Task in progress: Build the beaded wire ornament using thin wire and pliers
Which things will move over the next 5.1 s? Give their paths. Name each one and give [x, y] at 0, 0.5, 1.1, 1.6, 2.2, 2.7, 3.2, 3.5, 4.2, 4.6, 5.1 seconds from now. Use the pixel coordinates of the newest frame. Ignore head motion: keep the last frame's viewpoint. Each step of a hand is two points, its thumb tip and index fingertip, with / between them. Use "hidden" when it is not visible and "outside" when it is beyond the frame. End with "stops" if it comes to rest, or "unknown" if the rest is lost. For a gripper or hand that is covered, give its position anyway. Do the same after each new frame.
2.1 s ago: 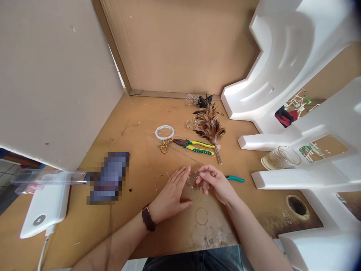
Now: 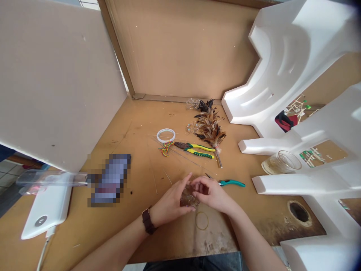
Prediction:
left hand: [194, 210]/[192, 174] [196, 211]/[195, 177] [195, 225]/[194, 176] [177, 183]/[182, 173] [161, 141]/[161, 141] unknown
right hand: [195, 193]/[191, 188] [196, 191]/[191, 190] [204, 173]/[202, 172] [206, 171]/[204, 169] [211, 168]/[208, 166] [212, 170]/[207, 168] [211, 167]/[208, 167] [206, 181]/[202, 180] [219, 185]/[217, 189] [212, 189]/[214, 192] [216, 190]/[216, 188]

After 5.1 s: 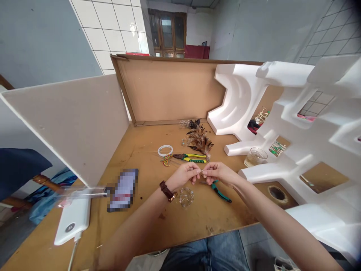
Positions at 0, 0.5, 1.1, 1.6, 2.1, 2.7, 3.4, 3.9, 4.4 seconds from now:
teal-handled needle-nose pliers: [217, 189] [217, 189] [217, 189] [215, 184] [217, 182] [225, 168] [224, 167] stops
short piece of thin wire: [201, 173] [200, 170] [203, 165] [199, 163] stops
left hand: [202, 170]/[199, 173] [200, 167]/[197, 169] [203, 163]/[201, 164] [199, 161]/[198, 164] [197, 159]/[195, 163] stops
right hand: [203, 172]/[205, 174] [201, 171]/[203, 174] [204, 166]/[206, 169] [214, 189]/[212, 173] [221, 187]/[220, 181] [230, 164]/[223, 159] [230, 162]/[222, 158] stops

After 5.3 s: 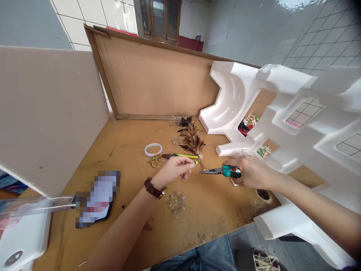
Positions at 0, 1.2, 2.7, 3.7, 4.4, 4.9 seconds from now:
teal-handled needle-nose pliers: hidden [215, 171] [213, 173] [216, 174] [215, 188] [213, 187]
short piece of thin wire: [197, 167] [189, 169] [190, 170] [191, 166] [189, 166] [198, 177]
left hand: [195, 165]/[193, 168] [193, 162]/[187, 167] [195, 165]/[188, 170] [193, 164]/[189, 169] [190, 162]/[187, 166] [197, 177]/[192, 181]

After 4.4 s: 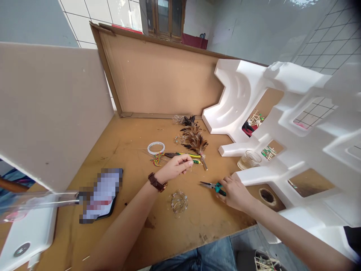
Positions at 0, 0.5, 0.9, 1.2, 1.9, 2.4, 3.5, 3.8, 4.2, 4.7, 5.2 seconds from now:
beaded wire ornament: [179, 202] [179, 202] [179, 202] [179, 200] [177, 193] [175, 192] [178, 193] [178, 194] stops
short piece of thin wire: [191, 166] [201, 177] [186, 181] [185, 171] [180, 183] [179, 183] [182, 178] [185, 173] [179, 186] [179, 188] [179, 184]
left hand: [193, 162]/[190, 166] [199, 178]/[195, 181] [186, 181]/[183, 187] [179, 193]/[181, 186] [175, 182]/[175, 186] [176, 180]/[175, 184] [177, 187]/[175, 187] stops
right hand: [218, 193]/[219, 185] [207, 177]/[203, 180] [188, 180]/[187, 186] [189, 171]/[186, 173] [183, 181]/[182, 188] [182, 183]/[182, 190] [183, 180]/[183, 186] [187, 177]/[185, 180] [185, 190]/[184, 193] [185, 191]/[188, 195] [185, 187]/[188, 192]

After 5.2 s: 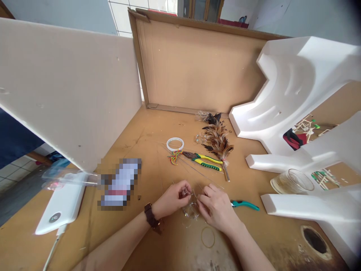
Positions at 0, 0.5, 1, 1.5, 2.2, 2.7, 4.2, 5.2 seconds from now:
short piece of thin wire: [195, 194] [193, 198] [194, 194] [195, 190] [188, 182] [187, 179] [189, 184] [190, 182]
left hand: [190, 197]/[191, 195] [190, 197]/[190, 194] [191, 200]/[193, 199] [192, 195]/[193, 196] [186, 184]/[187, 184] [186, 182]/[186, 182] [187, 183]/[188, 184] [186, 183]/[189, 183]
right hand: [201, 200]/[204, 207] [201, 206]/[203, 211] [201, 197]/[198, 200] [200, 192]/[197, 190] [198, 197]/[194, 195] [197, 205]/[193, 200] [197, 205]/[196, 204] [201, 203]/[204, 205]

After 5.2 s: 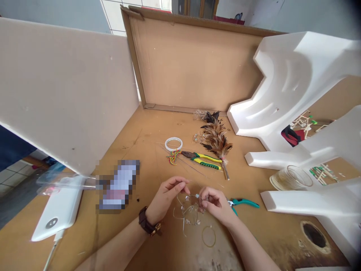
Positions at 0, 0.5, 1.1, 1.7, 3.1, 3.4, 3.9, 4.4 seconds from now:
beaded wire ornament: [189, 209] [188, 210] [186, 198] [189, 193] [188, 204] [189, 207] [190, 206] [191, 202]
left hand: [185, 183]/[188, 183] [186, 186]/[189, 187] [181, 179]/[181, 179] [179, 177]/[180, 177] [187, 185]/[189, 186] [188, 187]/[191, 188] [191, 194]/[197, 195] [187, 190]/[191, 191]
right hand: [201, 202]/[204, 204] [202, 195]/[201, 197] [194, 206]/[195, 209] [201, 186]/[198, 194] [197, 196]/[196, 195] [199, 198]/[197, 197] [201, 197]/[197, 196] [203, 195]/[199, 194]

